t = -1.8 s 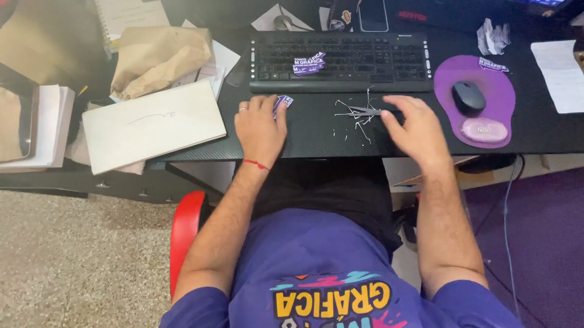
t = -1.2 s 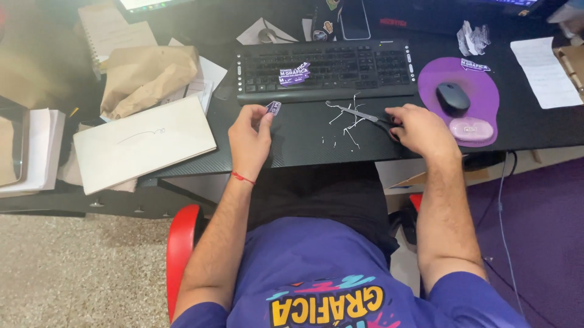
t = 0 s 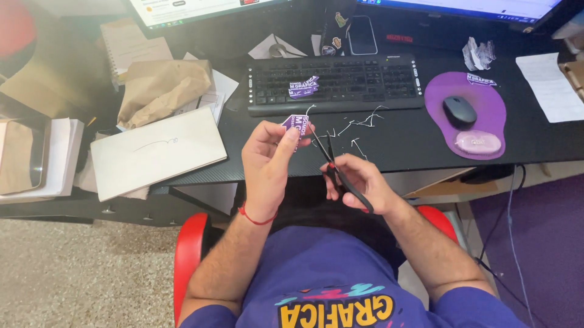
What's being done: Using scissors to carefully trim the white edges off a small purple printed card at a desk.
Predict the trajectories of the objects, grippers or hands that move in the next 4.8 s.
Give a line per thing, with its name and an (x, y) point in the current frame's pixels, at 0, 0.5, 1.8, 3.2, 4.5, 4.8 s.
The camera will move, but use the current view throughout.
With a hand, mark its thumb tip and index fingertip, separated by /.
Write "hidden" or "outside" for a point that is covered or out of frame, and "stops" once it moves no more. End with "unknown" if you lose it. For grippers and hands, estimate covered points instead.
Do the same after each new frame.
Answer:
black and red scissors: (332, 166) (339, 182) (362, 195) (358, 181) (363, 153) (360, 151)
small purple printed card: (297, 128) (300, 144) (353, 185) (348, 167) (360, 144) (354, 142)
left hand: (296, 130)/(295, 133) (298, 151)/(295, 151) (351, 186)/(342, 192) (348, 169)/(342, 167) (365, 141)/(353, 159) (360, 140)/(347, 157)
right hand: (342, 202)/(325, 172) (352, 221)/(331, 190) (354, 227)/(338, 181) (360, 220)/(341, 188) (366, 186)/(343, 161) (361, 182)/(341, 161)

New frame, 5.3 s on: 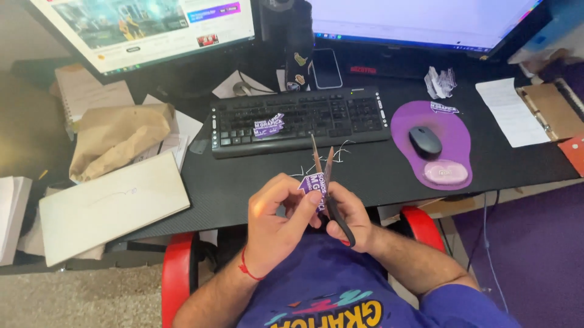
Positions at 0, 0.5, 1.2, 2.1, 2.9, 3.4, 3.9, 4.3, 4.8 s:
black and red scissors: (327, 191) (329, 185) (330, 188) (328, 194) (326, 197) (326, 200) (326, 201) (333, 197) (333, 202)
small purple printed card: (316, 189) (316, 180) (309, 182) (295, 181) (294, 180) (293, 181) (293, 183) (304, 189) (300, 190)
left hand: (322, 191)/(309, 207) (321, 189)/(319, 195) (308, 187)/(306, 185) (323, 185)/(321, 193) (311, 182)/(310, 192) (318, 184)/(316, 197) (316, 184)/(312, 197) (321, 195)/(317, 209) (327, 194)/(315, 212)
right hand: (330, 230)/(308, 204) (332, 225)/(311, 196) (335, 228)/(313, 196) (332, 235)/(311, 202) (335, 238)/(313, 205) (336, 242)/(310, 208) stops

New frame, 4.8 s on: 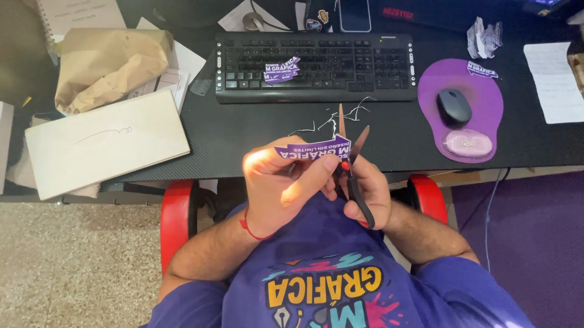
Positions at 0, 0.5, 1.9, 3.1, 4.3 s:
left hand: (345, 158)/(329, 177) (329, 151)/(318, 164) (331, 150)/(324, 154) (326, 149)/(321, 151) (330, 149)/(334, 136)
right hand: (346, 213)/(325, 173) (347, 212)/(324, 173) (339, 202)/(323, 167) (342, 202)/(326, 168) (337, 205)/(319, 169)

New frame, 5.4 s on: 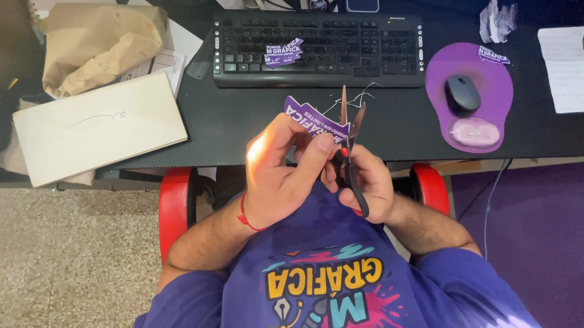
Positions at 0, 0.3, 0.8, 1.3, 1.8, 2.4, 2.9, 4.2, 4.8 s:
black and red scissors: (345, 152) (344, 152) (343, 151) (344, 150) (356, 146) (352, 145) (348, 147) (400, 95) (346, 140)
small purple printed card: (316, 121) (315, 120) (314, 123) (317, 111) (332, 117) (334, 112) (335, 107) (349, 122) (345, 85)
left hand: (326, 134)/(326, 144) (328, 132)/(318, 138) (326, 133)/(316, 137) (330, 132)/(330, 136) (349, 142)/(336, 150) (341, 140)/(337, 148) (327, 133)/(327, 141) (340, 136)/(341, 119) (321, 105)/(321, 87)
right hand: (342, 197)/(326, 160) (340, 196)/(326, 161) (338, 193)/(327, 162) (334, 192)/(325, 162) (342, 192)/(333, 146) (341, 191)/(332, 151) (340, 192)/(327, 152) (349, 123)/(368, 102) (341, 192)/(330, 144)

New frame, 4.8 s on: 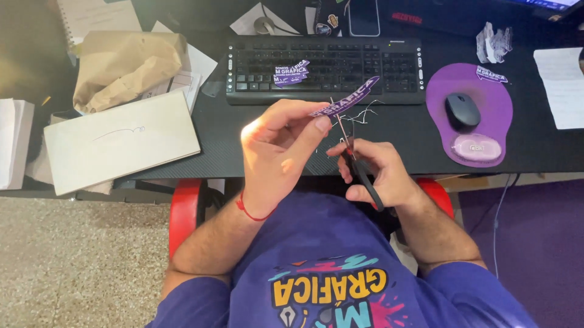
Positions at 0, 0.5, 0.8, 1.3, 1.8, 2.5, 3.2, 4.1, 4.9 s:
small purple printed card: (347, 100) (354, 109) (353, 112) (353, 114) (355, 114) (357, 119) (359, 123) (362, 126) (364, 124)
left hand: (325, 118)/(325, 102) (339, 129)/(320, 111) (339, 131)/(323, 114) (339, 131)/(325, 117) (339, 131)/(325, 115) (340, 135)/(330, 122) (341, 140)/(332, 126) (343, 142)/(335, 128) (343, 137)/(333, 136)
right hand: (345, 200)/(335, 155) (354, 198)/(339, 145) (353, 197)/(339, 146) (356, 199)/(340, 148) (355, 198)/(339, 149) (359, 203)/(337, 161) (364, 206)/(337, 162) (356, 205)/(349, 179) (354, 203)/(336, 160)

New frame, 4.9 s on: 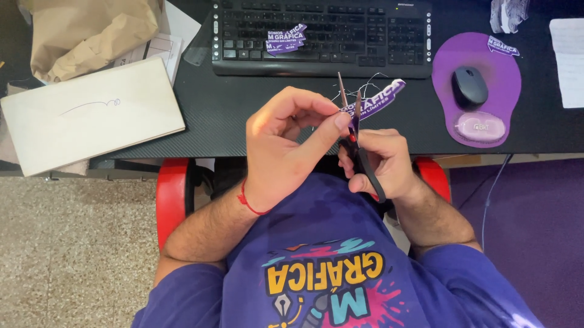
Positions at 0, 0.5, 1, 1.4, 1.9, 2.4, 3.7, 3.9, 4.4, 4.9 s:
small purple printed card: (372, 102) (365, 100) (355, 98) (354, 97) (356, 96) (349, 103) (346, 100) (347, 103) (351, 110) (350, 108)
left hand: (347, 117)/(335, 116) (346, 122)/(341, 111) (351, 125)/(344, 126) (351, 125)/(343, 125) (346, 110)/(345, 109) (340, 114)/(346, 105) (340, 113)/(343, 100) (343, 117)/(346, 102) (346, 121)/(351, 107) (344, 120)/(349, 106)
right hand: (354, 189)/(335, 141) (362, 190)/(341, 167) (356, 186)/(345, 170) (347, 184)/(345, 169) (347, 184)/(346, 169) (345, 184)/(346, 168) (340, 179)/(350, 167) (343, 181)/(350, 170) stops

